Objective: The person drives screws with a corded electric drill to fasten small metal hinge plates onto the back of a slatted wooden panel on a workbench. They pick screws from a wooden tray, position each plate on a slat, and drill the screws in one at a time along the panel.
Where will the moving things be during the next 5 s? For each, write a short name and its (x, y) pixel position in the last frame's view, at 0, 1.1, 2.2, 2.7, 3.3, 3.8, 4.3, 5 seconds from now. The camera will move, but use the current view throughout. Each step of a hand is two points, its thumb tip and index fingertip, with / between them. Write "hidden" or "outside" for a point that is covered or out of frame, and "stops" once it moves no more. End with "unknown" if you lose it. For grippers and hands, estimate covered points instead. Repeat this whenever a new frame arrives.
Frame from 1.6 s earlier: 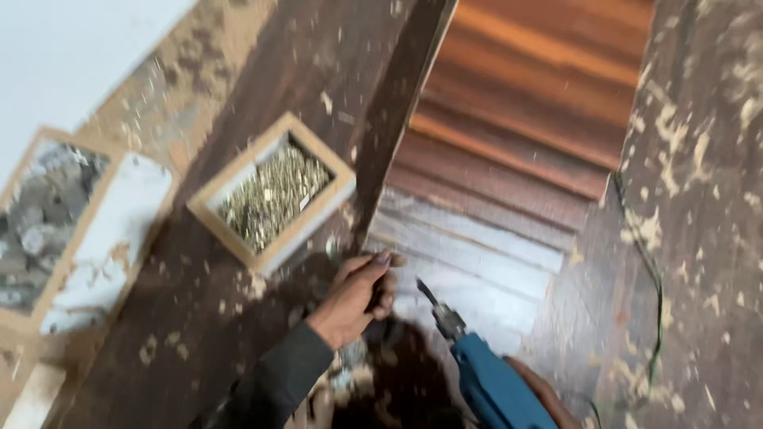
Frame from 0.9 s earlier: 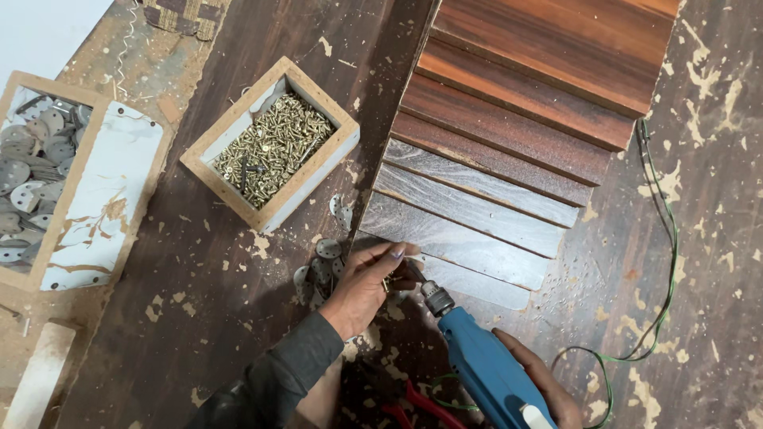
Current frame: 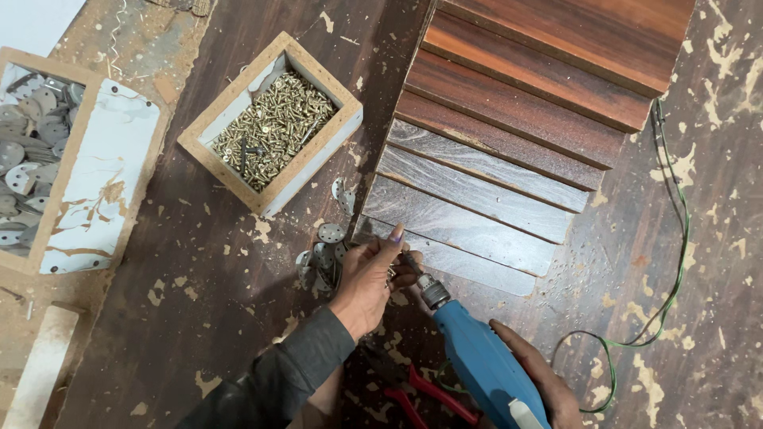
blue corded electric drill: (484, 362) (527, 360) (598, 416) (632, 428) (622, 406) (610, 391) (606, 387) (626, 409)
small metal hinge plate: hidden (405, 272) (486, 285) (507, 290) (502, 289) (496, 285) (500, 287) (517, 294)
brass screw: (402, 244) (433, 236) (508, 282) (527, 299) (520, 295) (511, 289) stops
left hand: (399, 235)/(399, 251) (395, 287)/(396, 279) (476, 287)/(472, 277) (488, 287)/(488, 281) (484, 292)/(482, 285) (480, 292)/(484, 280) (485, 293)/(488, 281) (506, 301)/(505, 282)
right hand: (502, 383)/(501, 324) (513, 396)/(540, 327) outside/(625, 396) outside/(657, 409) outside/(640, 382) outside/(625, 364) outside/(625, 367) outside/(647, 386)

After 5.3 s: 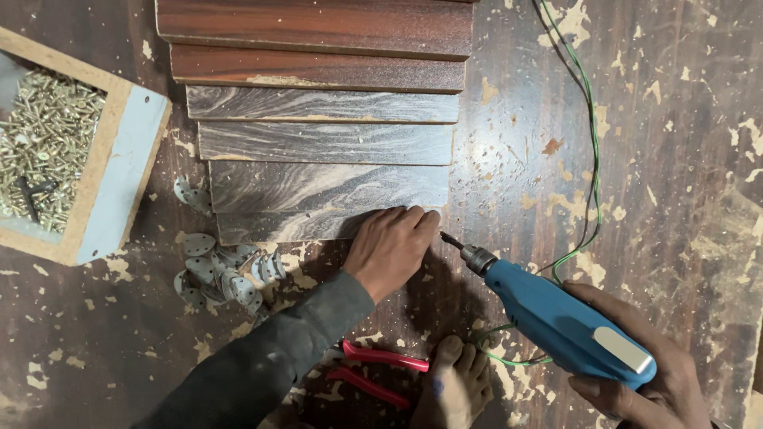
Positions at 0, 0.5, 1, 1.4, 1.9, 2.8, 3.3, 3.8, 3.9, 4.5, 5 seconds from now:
blue corded electric drill: (558, 319) (569, 338) (553, 340) (557, 339) (569, 316) (546, 298) (541, 296) (535, 291) (536, 290) (525, 287) (529, 283)
brass screw: (418, 231) (414, 232) (406, 239) (415, 234) (436, 227) (427, 229) stops
left hand: (419, 231)/(427, 217) (409, 224)/(417, 230) (406, 230)/(406, 240) (409, 227)/(404, 247) (408, 234)/(404, 230) (404, 233)/(408, 215) (410, 233)/(410, 220) (395, 240)/(415, 217) (396, 240)/(417, 216) (379, 260)/(415, 219) (395, 244)/(416, 216)
right hand: (581, 373)/(581, 291) (619, 351)/(596, 305) (589, 377)/(583, 303) (573, 371)/(576, 304) (579, 355)/(581, 287) (557, 340)/(554, 270) (549, 343)/(540, 266) (544, 334)/(533, 263) (543, 335)/(532, 259) (529, 332)/(513, 244) (527, 323)/(520, 243)

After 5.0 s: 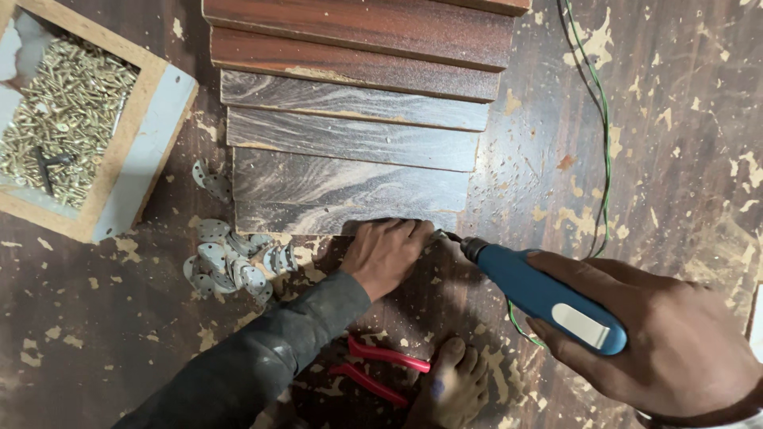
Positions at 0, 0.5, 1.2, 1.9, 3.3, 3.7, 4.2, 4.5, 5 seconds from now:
blue corded electric drill: (542, 293) (528, 297) (520, 297) (522, 300) (541, 347) (546, 358) (559, 354) (557, 318) (537, 301)
handful of brass screws: hidden hidden hidden hidden (411, 257) (415, 258) (409, 250) (406, 244) (398, 224)
left hand: (402, 245)/(426, 219) (408, 247)/(427, 223) (414, 245)/(422, 231) (405, 253)/(418, 231) (421, 230)/(430, 235) (435, 227)/(432, 245) (444, 228)/(439, 246) (420, 251)/(445, 229) (406, 254)/(439, 227)
right hand: (539, 332)/(536, 254) (531, 344)/(515, 253) (530, 337)/(491, 263) (528, 339)/(499, 263) (554, 379)/(561, 325) (560, 395)/(571, 339) (562, 383)/(577, 326) (560, 356)/(564, 285) (548, 337)/(541, 268)

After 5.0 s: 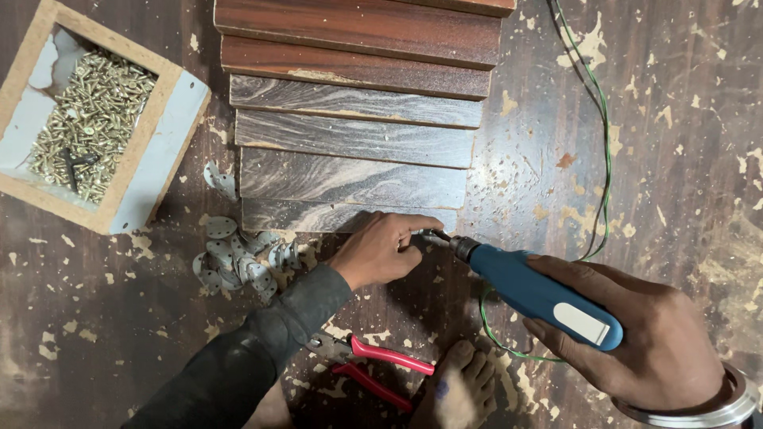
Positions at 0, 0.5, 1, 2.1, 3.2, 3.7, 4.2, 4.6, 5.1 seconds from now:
blue corded electric drill: (536, 292) (512, 281) (486, 273) (518, 290) (547, 294) (543, 327) (547, 335) (537, 338) (528, 328)
handful of brass screws: (399, 223) (390, 198) (380, 172) hidden (361, 210) (367, 245) hidden hidden hidden
brass screw: hidden hidden hidden hidden hidden (399, 219) (393, 224) (383, 229) (378, 218)
left hand: (408, 253)/(441, 227) (414, 245)/(422, 231) (379, 148)/(397, 145) (472, 230)/(509, 232) (369, 205)/(383, 198) (381, 210)/(397, 213) (383, 219)/(403, 221) (375, 224)/(391, 227) (362, 223)/(381, 243)
right hand: (549, 328)/(540, 260) (511, 319)/(501, 239) (487, 323)/(455, 241) (510, 331)/(523, 270) (538, 324)/(559, 265) (558, 344)/(565, 295) (544, 358)/(555, 306) (542, 364)/(558, 300) (524, 351)/(552, 291)

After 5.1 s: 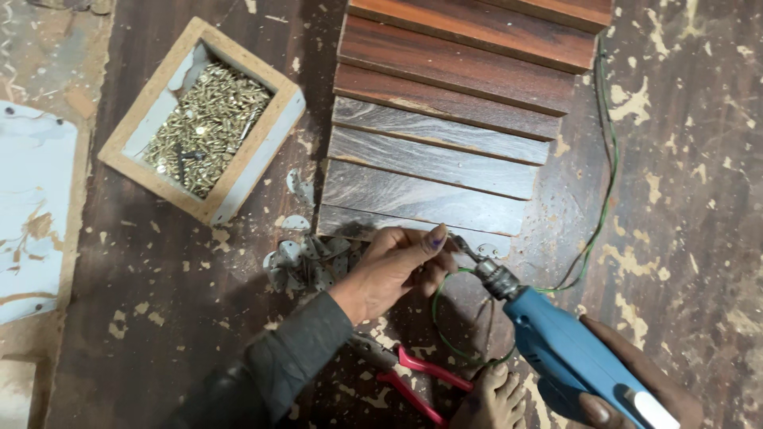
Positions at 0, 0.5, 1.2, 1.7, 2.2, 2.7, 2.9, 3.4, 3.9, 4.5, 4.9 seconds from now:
blue corded electric drill: (572, 355) (570, 340) (590, 330) (495, 292) (460, 279) (454, 278) (471, 275) (509, 288) (507, 307) (542, 314) (545, 316)
small metal hinge plate: hidden hidden (368, 243) (353, 230) (354, 233) (361, 230) (362, 229) (356, 230) (364, 241) hidden hidden
brass screw: (451, 235) (457, 234) (458, 224) (368, 231) (344, 237) (348, 236) (350, 236) hidden hidden hidden (392, 227)
left hand: (438, 237)/(449, 259) (313, 225)/(301, 216) (365, 243)/(355, 239) (343, 239)/(337, 233) (346, 236)/(339, 237) (352, 235)/(349, 235) (352, 238)/(345, 236) (361, 242)/(350, 223) (346, 239)/(346, 239) (375, 218)/(387, 228) (381, 229)/(395, 224)
right hand: (570, 377)/(595, 322) (572, 353)/(589, 299) (594, 357)/(615, 301) (505, 320)/(509, 260) (466, 309)/(465, 251) (463, 310)/(457, 245) (479, 306)/(477, 248) (519, 313)/(523, 263) (513, 332)/(518, 278) (548, 334)/(568, 282) (549, 343)/(569, 287)

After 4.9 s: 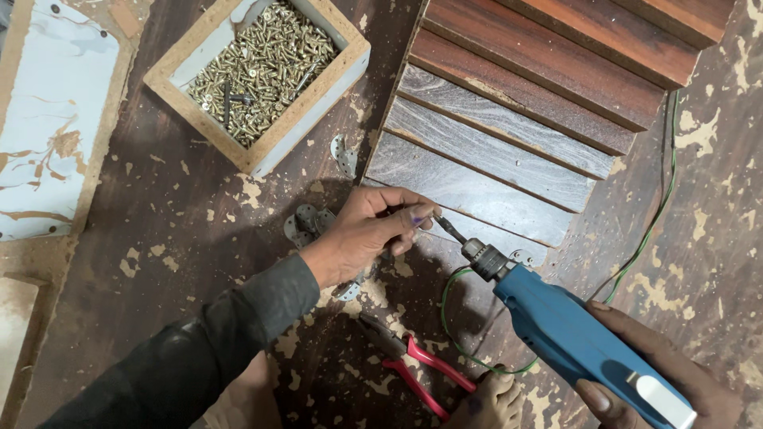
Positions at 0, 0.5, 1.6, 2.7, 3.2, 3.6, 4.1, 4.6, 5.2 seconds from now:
blue corded electric drill: (577, 336) (570, 333) (543, 307) (513, 282) (512, 282) (530, 294) (540, 304) (532, 302) (559, 315)
brass screw: (434, 214) (428, 213) (418, 219) (387, 216) hidden hidden hidden hidden (419, 208)
left hand: (424, 214)/(436, 212) (421, 205)/(433, 210) (385, 240)/(372, 209) (384, 215)/(381, 212) (385, 217)/(383, 210) (395, 223)/(394, 208) (391, 202)/(402, 204) (384, 196)/(394, 201) (409, 195)/(415, 203)
right hand: (579, 364)/(607, 310) (573, 364)/(602, 309) (555, 335)/(561, 284) (514, 314)/(526, 255) (514, 315)/(522, 251) (533, 324)/(548, 270) (547, 335)/(557, 286) (540, 328)/(552, 280) (571, 340)/(589, 288)

